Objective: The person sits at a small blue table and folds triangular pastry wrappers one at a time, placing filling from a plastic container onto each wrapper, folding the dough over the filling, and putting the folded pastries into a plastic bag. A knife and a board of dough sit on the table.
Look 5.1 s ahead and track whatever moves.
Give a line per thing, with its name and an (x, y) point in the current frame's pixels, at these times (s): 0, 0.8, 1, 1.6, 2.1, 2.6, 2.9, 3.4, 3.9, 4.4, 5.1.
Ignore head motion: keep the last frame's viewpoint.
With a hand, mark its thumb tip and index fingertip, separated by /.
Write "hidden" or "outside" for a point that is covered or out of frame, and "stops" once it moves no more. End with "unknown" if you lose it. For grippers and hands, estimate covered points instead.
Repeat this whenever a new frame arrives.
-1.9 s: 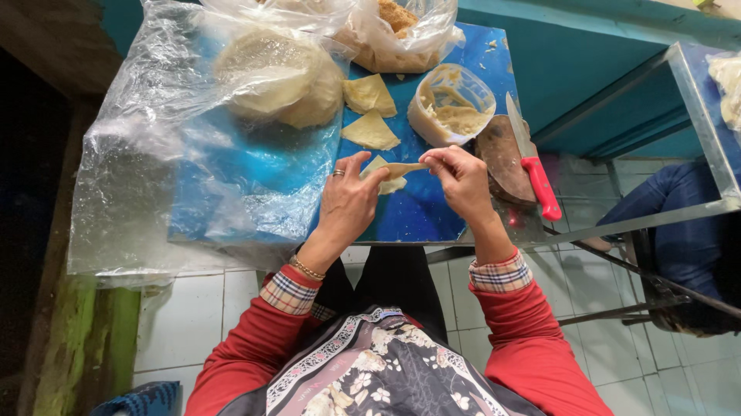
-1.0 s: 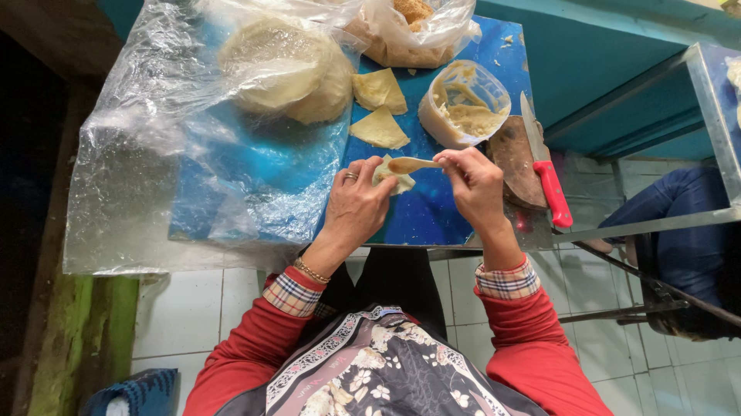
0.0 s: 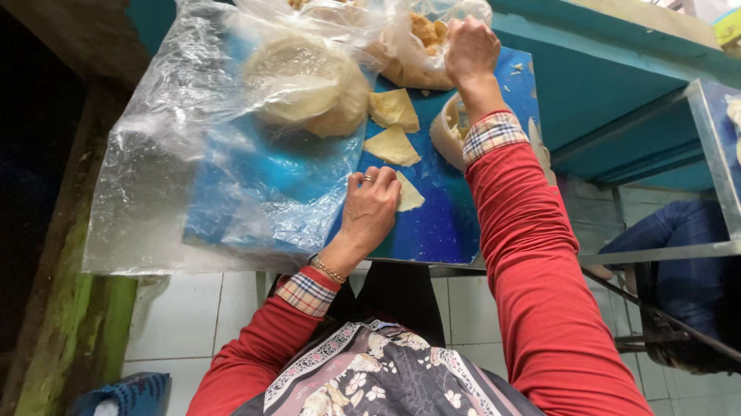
triangular pastry wrapper with filling: (408, 194) (403, 189) (399, 189) (396, 190) (395, 188) (393, 191) (393, 191) (394, 189) (395, 182) (396, 205) (399, 207)
left hand: (395, 193)/(393, 193) (399, 190)/(392, 193) (391, 190)/(391, 190) (367, 210)/(382, 191) (375, 195)/(368, 191) (379, 197)/(374, 187) (378, 194)/(375, 191) (384, 190)/(380, 182) (388, 196)/(388, 195) (391, 207)/(389, 210) (392, 206)/(389, 209)
right hand: (455, 23)/(453, 21) (415, 195)/(409, 186) (413, 200)/(405, 191) (429, 217)/(411, 199) (418, 194)/(422, 192) (408, 196)/(409, 187) (409, 202)/(404, 191) (405, 206)/(400, 192) (399, 201)/(396, 191) (401, 215)/(406, 209) (402, 211)/(407, 203)

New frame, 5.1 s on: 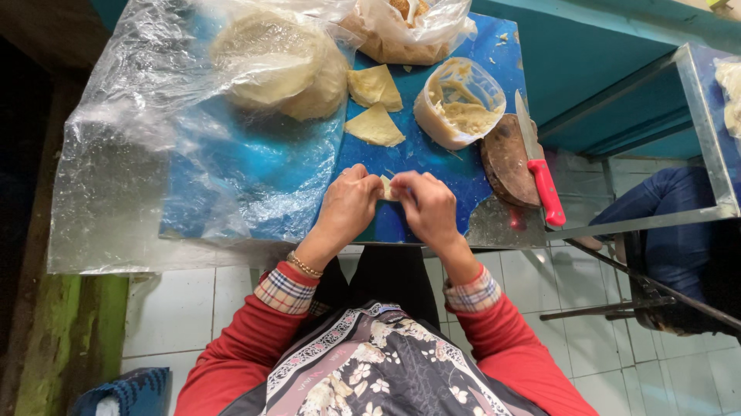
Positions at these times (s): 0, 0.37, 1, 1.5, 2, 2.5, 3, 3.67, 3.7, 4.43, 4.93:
triangular pastry wrapper with filling: (387, 190) (385, 185) (389, 190) (390, 188) (391, 187) (392, 190) (391, 188) (387, 186) (385, 186) (379, 180) outside
left hand: (380, 189)/(377, 192) (378, 194)/(377, 194) (381, 193)/(375, 193) (380, 189)/(375, 193) (380, 190)/(377, 193) (380, 192)/(377, 193) (378, 193)/(376, 195) (379, 188)/(378, 187) (379, 191)/(378, 185) (374, 181)/(379, 162) (373, 183)/(379, 170)
right hand: (390, 193)/(394, 185) (388, 190)/(392, 186) (408, 183)/(386, 174) (454, 145)/(450, 136) (449, 144)/(452, 133) (419, 184)/(389, 174) (427, 178)/(395, 178) (393, 192)/(392, 187) (394, 191)/(393, 186) (388, 190)/(386, 173) outside

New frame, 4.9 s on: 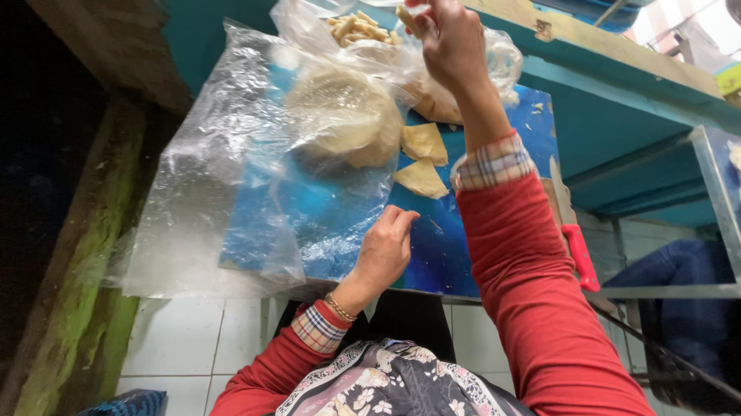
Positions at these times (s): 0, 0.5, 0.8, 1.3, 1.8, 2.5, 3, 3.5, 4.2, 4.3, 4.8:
stack of triangular pastry wrappers: (420, 179) (420, 179) (420, 179) (413, 169) (432, 217) (426, 218) (420, 219) (423, 224) (401, 215) (408, 219) (410, 224)
thin ragged triangular wrapper: hidden hidden hidden hidden hidden hidden hidden (443, 206) (432, 204) (430, 204) (438, 233)
left hand: (408, 228)/(416, 216) (410, 234)/(420, 221) (409, 235)/(420, 221) (400, 202)/(405, 176) (406, 229)/(414, 216) (416, 222)/(403, 196) (416, 227)/(407, 193) (412, 226)/(405, 195) (395, 217)/(385, 190) (400, 220)/(393, 194) (404, 221)/(402, 201)
right hand: (415, 18)/(409, 3) (411, 18)/(410, 10) (469, 196)/(464, 187) (419, 187)/(421, 185) (433, 234)/(435, 227) (431, 216)/(428, 214) (425, 228)/(427, 218) (461, 204)/(454, 204) (437, 222)/(435, 194) (442, 220)/(445, 194) (451, 217)/(450, 211)

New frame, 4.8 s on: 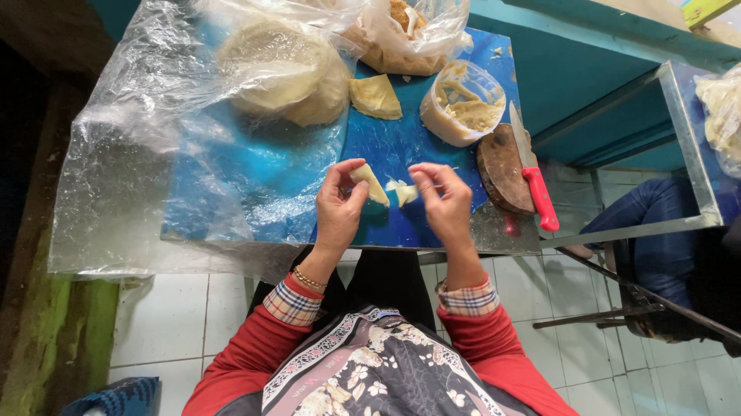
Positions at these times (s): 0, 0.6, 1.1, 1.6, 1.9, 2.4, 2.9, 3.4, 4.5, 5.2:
thin ragged triangular wrapper: (402, 192) (401, 183) (392, 156) (409, 147) (404, 145) (386, 141) (392, 140) stops
thin triangular pastry wrapper: hidden hidden hidden hidden hidden hidden hidden hidden (420, 164) (391, 163)
left hand: (367, 183)/(363, 163) (368, 185)/(365, 166) (362, 182)/(355, 162) (366, 183)/(361, 164) (367, 181)/(362, 162) (369, 182)/(364, 163) (369, 183)/(365, 164) (368, 182)/(364, 164) (355, 181)/(352, 175) (365, 185)/(361, 179)
right hand: (414, 174)/(412, 168) (432, 168)/(432, 163) (401, 144)/(405, 143) (429, 135)/(430, 145) (418, 132)/(419, 134) (413, 132)/(408, 129) (426, 143)/(420, 124) (427, 153)/(418, 149) (441, 156)/(434, 154) (405, 189)/(395, 168)

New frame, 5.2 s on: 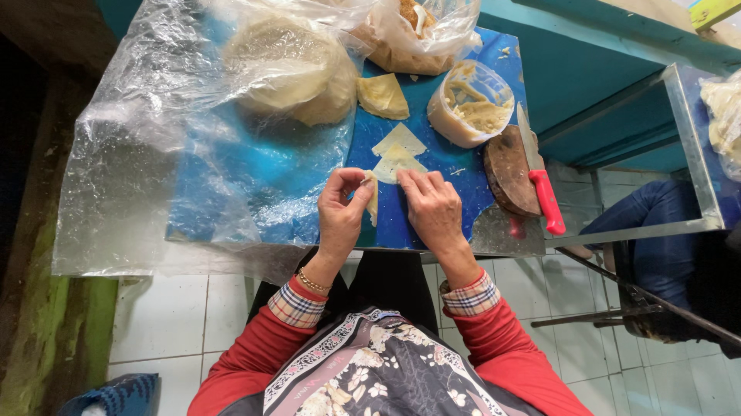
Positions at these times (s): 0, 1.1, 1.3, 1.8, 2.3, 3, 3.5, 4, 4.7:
stack of triangular pastry wrappers: (370, 196) (379, 204) (365, 204) (365, 197) (396, 204) (399, 207) (398, 206) (402, 210) (402, 210)
thin triangular pastry wrapper: hidden (410, 189) (442, 177) (394, 181) (402, 182) stops
left hand: (370, 185)/(366, 179) (368, 185)/(366, 174) (360, 183)/(356, 172) (360, 185)/(355, 174) (376, 203)/(376, 186) (385, 214)/(388, 188) (381, 221)/(391, 208) (384, 221)/(385, 216) (386, 215)/(391, 204)
right hand: (410, 189)/(400, 168) (431, 181)/(425, 175) (451, 171)/(448, 167) (392, 201)/(392, 187) (409, 210)/(402, 200) (405, 206)/(409, 191) (410, 204)/(411, 197) (455, 157)/(461, 135) (467, 134)/(472, 114)

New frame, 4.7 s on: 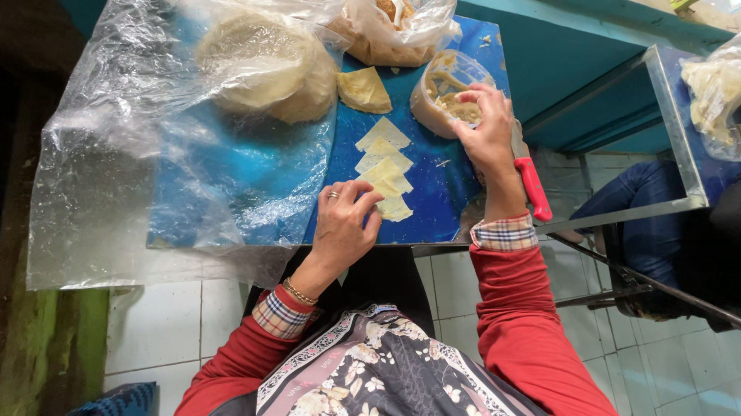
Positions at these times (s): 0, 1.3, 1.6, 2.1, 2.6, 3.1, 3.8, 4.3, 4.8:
left hand: (374, 211)/(379, 200) (364, 200)/(372, 194) (369, 197)/(374, 186) (367, 186)/(377, 169) (370, 188)/(375, 178) (372, 185)/(377, 178) (368, 181)/(373, 166) (364, 136)/(364, 126) (352, 124)/(352, 118)
right hand: (452, 125)/(456, 105) (436, 135)/(430, 115) (446, 123)/(450, 116) (447, 122)/(449, 111) (403, 173)/(387, 155) (410, 136)/(388, 126) (404, 121)/(390, 117) (404, 120)/(387, 112) (405, 118)/(386, 111)

